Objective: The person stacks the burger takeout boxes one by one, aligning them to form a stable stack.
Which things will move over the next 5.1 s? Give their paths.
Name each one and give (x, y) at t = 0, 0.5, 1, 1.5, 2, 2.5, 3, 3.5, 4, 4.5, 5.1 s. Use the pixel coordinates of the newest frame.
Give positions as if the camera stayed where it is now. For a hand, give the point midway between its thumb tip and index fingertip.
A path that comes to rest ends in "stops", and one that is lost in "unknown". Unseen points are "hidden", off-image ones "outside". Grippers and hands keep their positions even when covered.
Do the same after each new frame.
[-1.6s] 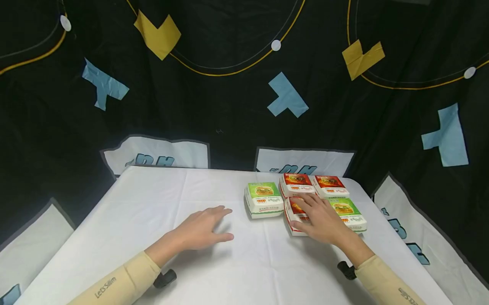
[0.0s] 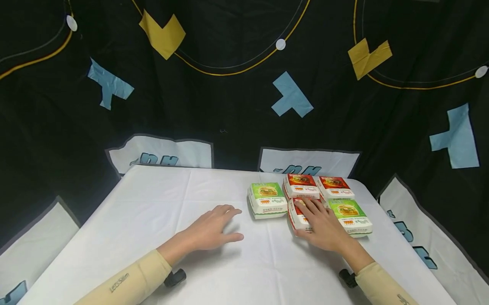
green and white burger box: (267, 200) (267, 200) (267, 200) (267, 200) (269, 199) (268, 200) (264, 202) (256, 204) (247, 207) (241, 208) (235, 210)
left hand: (236, 222) (251, 208) (261, 200) (265, 197) (269, 198) (267, 199) (262, 201) (255, 204) (246, 206) (240, 208) (234, 209)

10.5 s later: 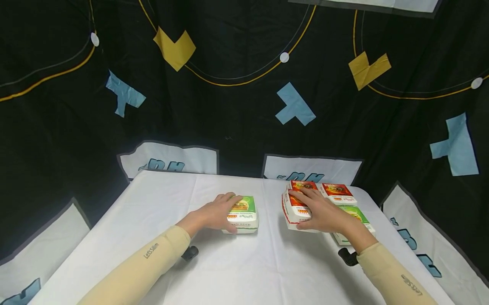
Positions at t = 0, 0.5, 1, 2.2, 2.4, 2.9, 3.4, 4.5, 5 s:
red and white burger box: (303, 210) (300, 208) (296, 205) (278, 199) (274, 199) (266, 199) (261, 199) stops
right hand: (286, 208) (283, 206) (279, 202) (262, 197) (258, 197) (251, 197) (245, 198) stops

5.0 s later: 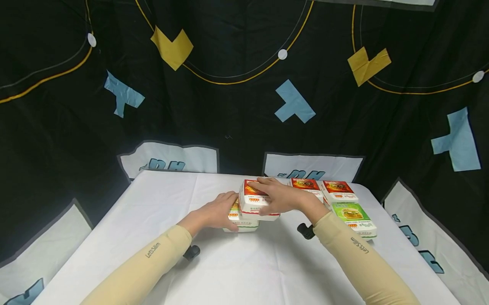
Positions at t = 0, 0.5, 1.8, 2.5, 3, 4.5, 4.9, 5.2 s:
red and white burger box: (259, 199) (258, 198) (253, 197) (249, 198) (248, 198) stops
left hand: (235, 211) (234, 210) (233, 209) (235, 208) (236, 208) (232, 208) (228, 203) (227, 197)
right hand: (247, 198) (247, 197) (242, 196) (238, 196) (237, 196) stops

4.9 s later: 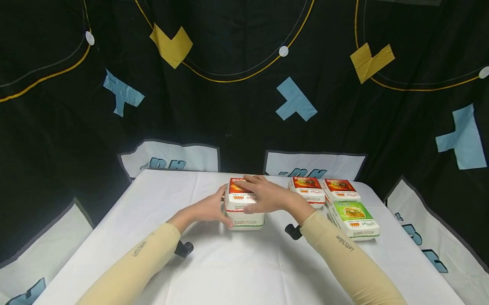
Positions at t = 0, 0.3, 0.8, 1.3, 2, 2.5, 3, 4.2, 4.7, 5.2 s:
left hand: (229, 202) (228, 196) (235, 194) stops

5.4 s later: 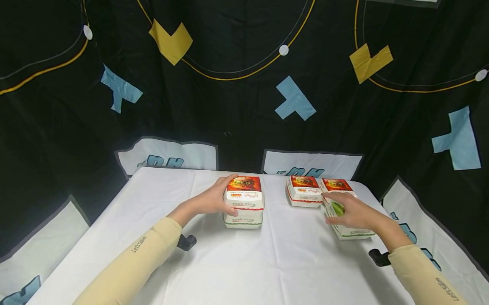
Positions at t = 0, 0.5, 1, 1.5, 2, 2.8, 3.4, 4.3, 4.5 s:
right hand: (316, 206) (321, 209) (326, 213) (327, 216) (331, 221) stops

